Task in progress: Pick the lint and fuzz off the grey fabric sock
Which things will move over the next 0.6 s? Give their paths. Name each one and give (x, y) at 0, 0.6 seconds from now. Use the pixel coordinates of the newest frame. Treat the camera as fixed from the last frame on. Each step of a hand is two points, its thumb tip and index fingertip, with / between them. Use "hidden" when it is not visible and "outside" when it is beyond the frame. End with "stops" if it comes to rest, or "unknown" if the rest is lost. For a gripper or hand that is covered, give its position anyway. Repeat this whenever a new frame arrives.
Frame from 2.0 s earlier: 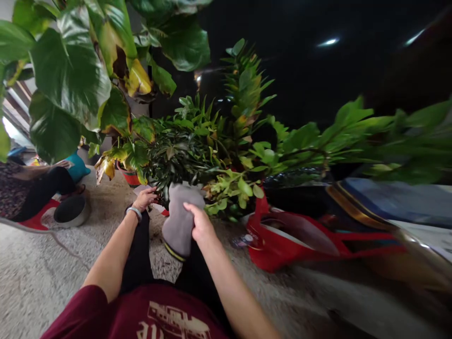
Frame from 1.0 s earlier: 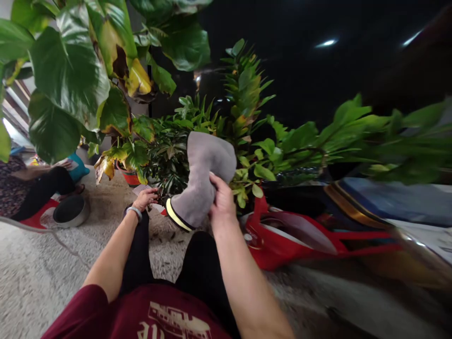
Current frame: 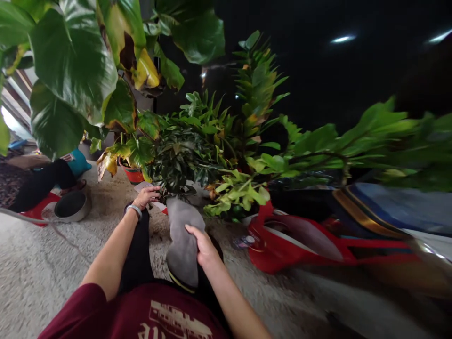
grey fabric sock with yellow trim: (183, 242) (178, 230)
right hand: (185, 227)/(186, 227) (180, 219)/(180, 217)

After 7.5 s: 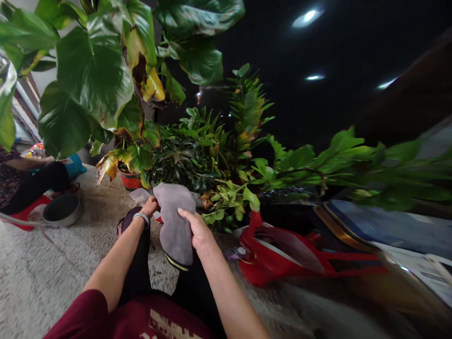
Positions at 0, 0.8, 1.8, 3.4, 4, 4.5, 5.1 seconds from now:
grey fabric sock with yellow trim: (176, 223) (203, 228) (189, 242) (191, 200) (178, 217) (172, 193) (200, 191)
right hand: (178, 211)/(178, 211) (204, 219)/(205, 213) (196, 220)/(197, 220) (196, 194)/(199, 194) (182, 208)/(183, 207) (172, 199)/(175, 197) (199, 190)/(200, 189)

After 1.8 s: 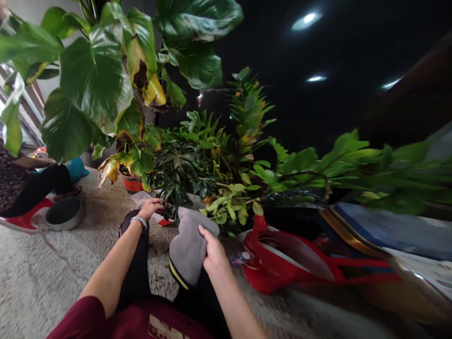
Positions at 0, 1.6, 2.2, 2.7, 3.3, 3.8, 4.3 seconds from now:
grey fabric sock with yellow trim: (191, 246) (192, 203) (180, 221) (173, 196) (201, 195) (212, 206) (194, 236)
right hand: (198, 223)/(199, 224) (198, 198)/(200, 197) (184, 211)/(185, 210) (173, 203)/(176, 200) (201, 193)/(202, 193) (215, 205)/(218, 201) (197, 229)/(199, 224)

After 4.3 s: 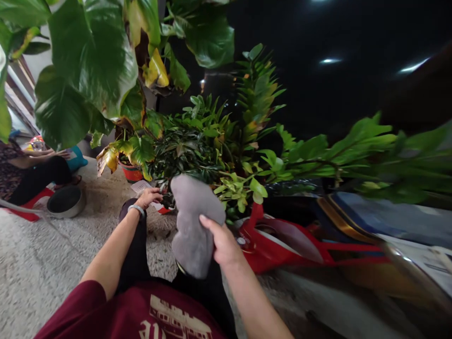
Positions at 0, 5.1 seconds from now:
grey fabric sock with yellow trim: (195, 224) (156, 219)
left hand: (163, 199)/(166, 193) (152, 184)/(153, 180)
right hand: (198, 217)/(200, 212) (157, 201)/(158, 204)

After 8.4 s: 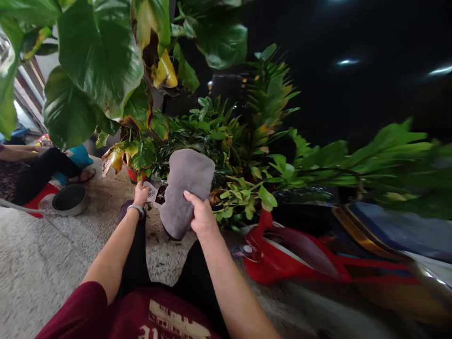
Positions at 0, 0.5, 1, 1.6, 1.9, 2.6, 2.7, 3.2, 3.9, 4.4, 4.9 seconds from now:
grey fabric sock with yellow trim: (185, 191) (183, 199) (177, 227) (187, 237) (212, 189) (206, 211) (194, 235) (202, 211) (191, 244) (200, 218) (215, 185)
right hand: (183, 192)/(186, 189) (183, 195)/(185, 191) (177, 214)/(178, 212) (187, 226)/(189, 223) (207, 193)/(211, 190) (208, 207)/(211, 205) (199, 220)/(201, 220) (204, 203)/(206, 204) (197, 222)/(198, 223) (202, 207)/(204, 207) (210, 194)/(213, 190)

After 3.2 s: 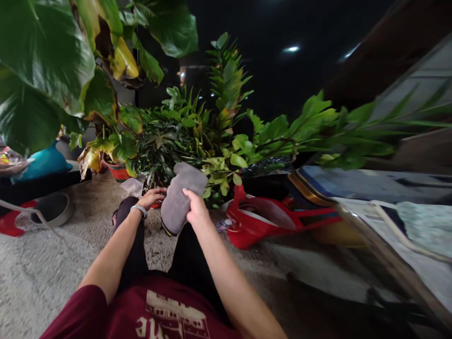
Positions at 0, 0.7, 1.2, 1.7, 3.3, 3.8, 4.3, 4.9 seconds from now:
grey fabric sock with yellow trim: (181, 197) (174, 229) (179, 203) (187, 170) (180, 218) (163, 232) (165, 236) (169, 242)
left hand: (166, 200)/(170, 193) (156, 184)/(151, 180) (154, 183)/(151, 181) unknown
right hand: (182, 189)/(184, 190) (177, 208)/(179, 209) (180, 193)/(182, 192) (183, 179)/(187, 175) (181, 206)/(184, 204) (165, 215)/(167, 217) unknown

